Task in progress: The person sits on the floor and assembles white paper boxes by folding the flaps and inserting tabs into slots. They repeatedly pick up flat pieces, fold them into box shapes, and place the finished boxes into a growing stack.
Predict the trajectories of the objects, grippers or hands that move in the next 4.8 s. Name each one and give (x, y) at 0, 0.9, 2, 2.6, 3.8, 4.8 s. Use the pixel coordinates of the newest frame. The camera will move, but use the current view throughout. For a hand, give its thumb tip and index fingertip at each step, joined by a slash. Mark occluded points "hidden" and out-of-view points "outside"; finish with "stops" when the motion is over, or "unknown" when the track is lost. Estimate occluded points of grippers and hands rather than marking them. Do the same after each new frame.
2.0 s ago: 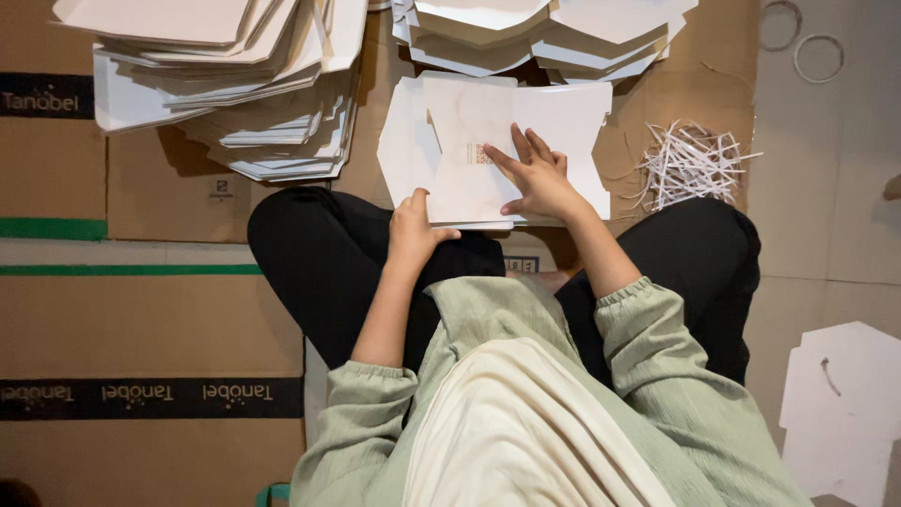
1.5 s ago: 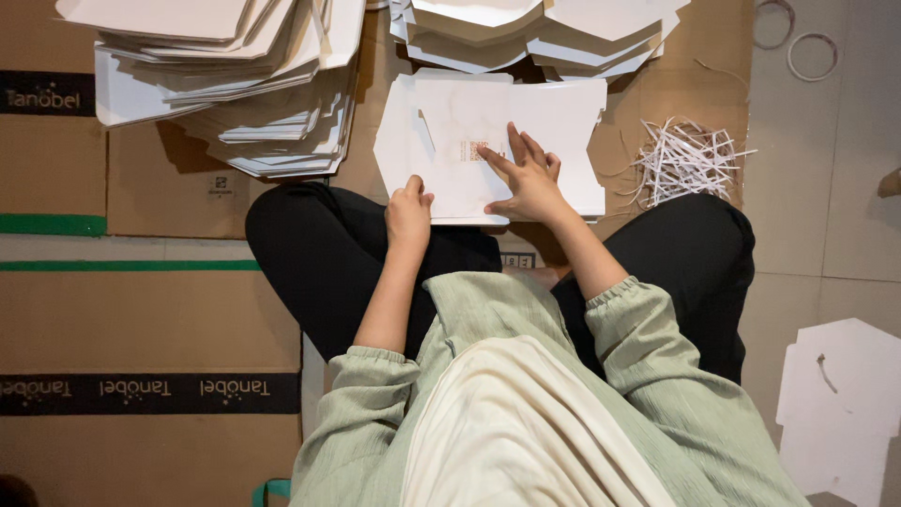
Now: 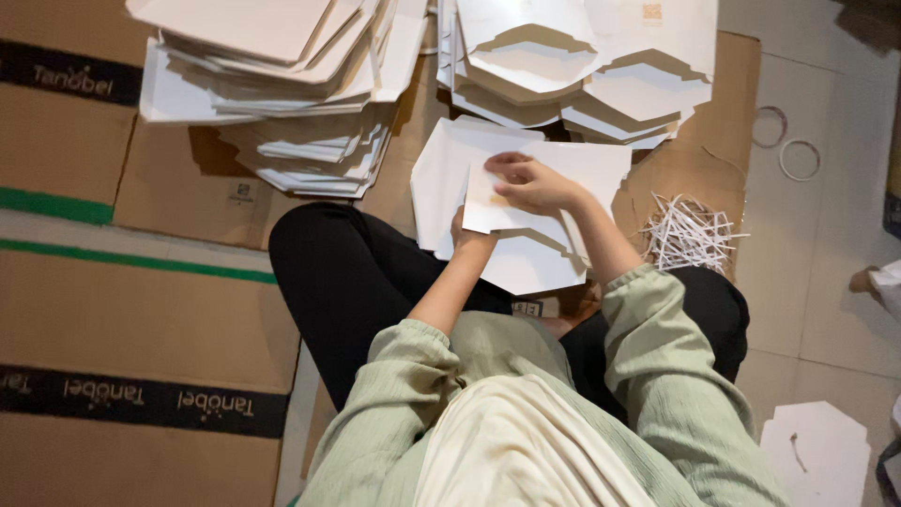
white paper box: (524, 225) (511, 227) (677, 48) (671, 81) stops
white paper box: (448, 172) (448, 172) (448, 172) (514, 199) (524, 204) (517, 203)
thin white paper strips: hidden hidden hidden hidden (594, 288) (670, 213)
left hand: (503, 210)/(483, 190) (470, 265)/(463, 251) (490, 259)/(500, 249) (509, 278)/(529, 249) (511, 280)/(527, 251) (501, 256)/(502, 260)
right hand: (498, 189)/(483, 167) (467, 223)/(473, 166) (656, 124)/(650, 85) (552, 151)/(556, 145) (550, 269)/(547, 263) (653, 228)/(661, 215)

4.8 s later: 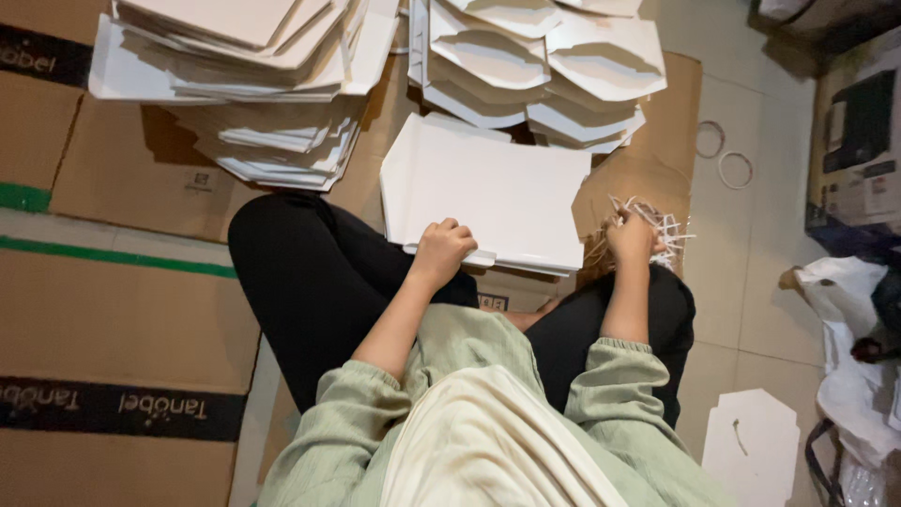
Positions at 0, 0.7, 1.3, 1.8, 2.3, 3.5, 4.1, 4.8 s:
white paper box: (486, 194) (469, 190) (473, 186) (470, 187) (470, 188) (504, 195) (498, 216) (514, 221)
left hand: (470, 247)/(471, 251) (480, 248)/(473, 244) (451, 259)/(425, 224) (428, 224)/(422, 223) (434, 232)/(423, 225) (464, 214)/(450, 183) (457, 256)/(449, 246) (460, 262)/(458, 247)
right hand: (610, 223)/(617, 212) (517, 234)/(517, 193) (495, 252)/(488, 195) (491, 249)/(488, 198) (459, 246)/(487, 187) (491, 122)/(483, 120) (458, 187)/(453, 156) (446, 220)/(456, 155)

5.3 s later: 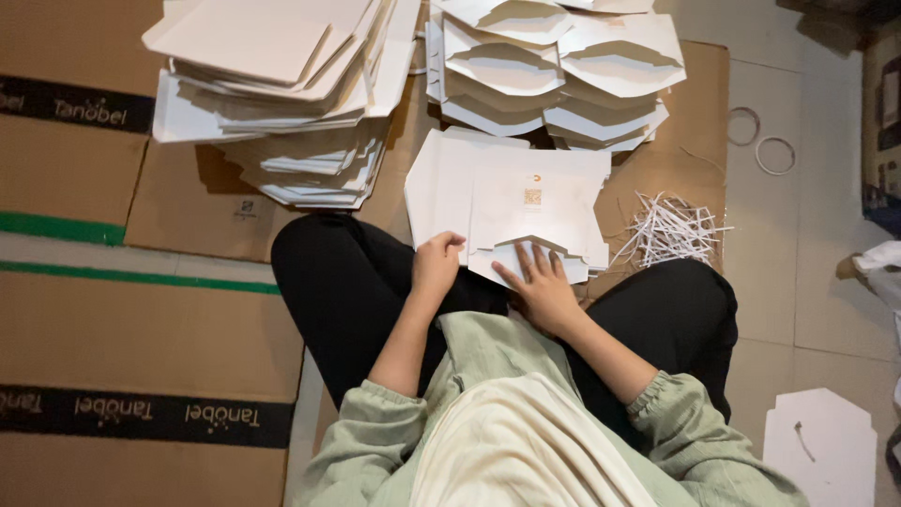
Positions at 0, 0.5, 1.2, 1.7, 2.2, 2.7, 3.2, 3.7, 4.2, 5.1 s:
white paper box: (532, 223) (523, 36) (502, 30) stops
white paper box: (443, 190) (443, 190) (501, 199) (504, 199) (514, 203) (508, 201) (513, 204) (493, 200) (491, 198) (488, 209)
left hand: (452, 248)/(466, 245) (483, 247)/(493, 241) (505, 273)/(509, 240) (501, 276)/(513, 244) (503, 277)/(516, 244) (491, 262)/(497, 253) (501, 259)/(500, 262) (478, 251)/(478, 252) (468, 248)/(449, 229) (484, 229)/(481, 217)
right hand: (517, 309)/(500, 263) (532, 121)/(500, 87) (534, 153)/(535, 149) (540, 157)/(541, 148) (542, 269)/(542, 268) (581, 246)/(577, 237) (595, 220)/(605, 221) (525, 256)/(521, 199) (515, 258)/(508, 205) (505, 198)/(492, 161)

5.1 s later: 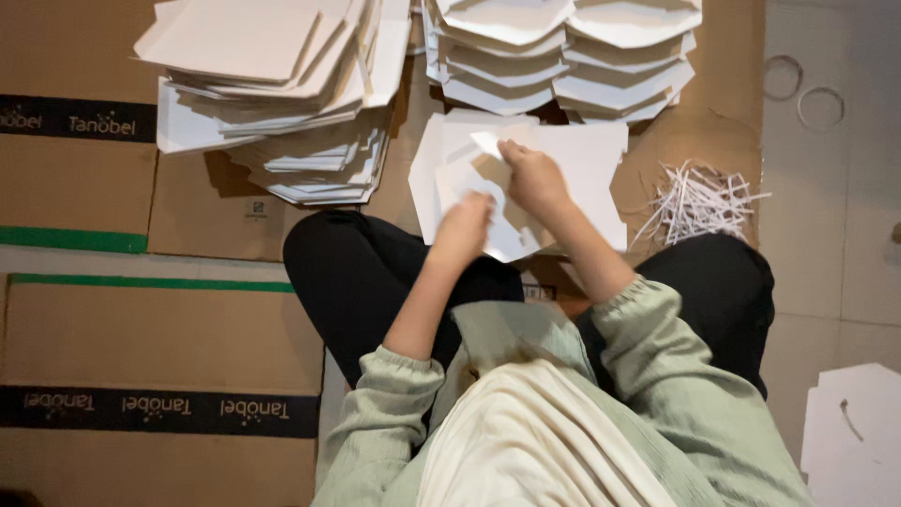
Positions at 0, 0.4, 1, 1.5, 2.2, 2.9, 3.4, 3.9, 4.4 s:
white paper box: (493, 197) (528, 181) (522, 197) (514, 202) (547, 197) (628, 10) (639, 4) stops
left hand: (489, 219)/(486, 206) (488, 199)/(472, 168) (495, 224)/(492, 226) (484, 256)/(472, 232) (467, 235)/(478, 226) (507, 253)/(518, 242) (517, 267)/(526, 234) stops
right hand: (511, 184)/(495, 146) (518, 118)/(509, 109) (478, 167)/(472, 146) (469, 201)/(467, 147) (546, 279)/(517, 241) (624, 93)/(607, 59) (548, 137)/(549, 134) (567, 198)/(564, 196) (550, 244)/(548, 242)

